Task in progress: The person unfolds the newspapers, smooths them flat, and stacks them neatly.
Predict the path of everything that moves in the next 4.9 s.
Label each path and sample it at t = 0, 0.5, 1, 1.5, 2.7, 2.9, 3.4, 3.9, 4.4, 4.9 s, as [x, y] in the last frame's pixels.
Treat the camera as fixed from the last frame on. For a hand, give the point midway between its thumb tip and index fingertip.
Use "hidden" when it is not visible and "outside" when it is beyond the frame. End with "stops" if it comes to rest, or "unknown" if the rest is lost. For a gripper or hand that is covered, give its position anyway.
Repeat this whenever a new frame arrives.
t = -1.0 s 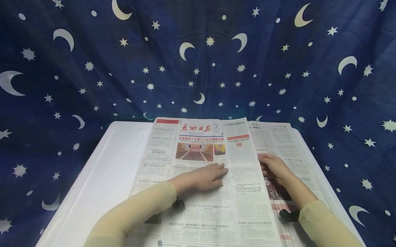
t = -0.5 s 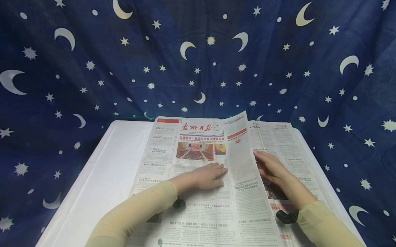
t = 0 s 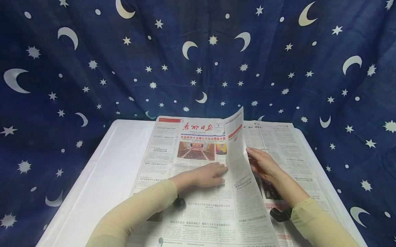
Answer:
newspaper with red masthead: [218, 187] [217, 187] [217, 185] [217, 185] [221, 177] [221, 176] [218, 175] [220, 175] [223, 177] [224, 177]
left hand: [229, 175] [228, 174] [231, 157] [228, 150] [185, 141] [174, 137] [151, 136] [142, 144] [142, 154] [142, 159]
right hand: [245, 148] [244, 148] [238, 149] [230, 152] [267, 152] [277, 151] [301, 150] [315, 153] [319, 161] [316, 165]

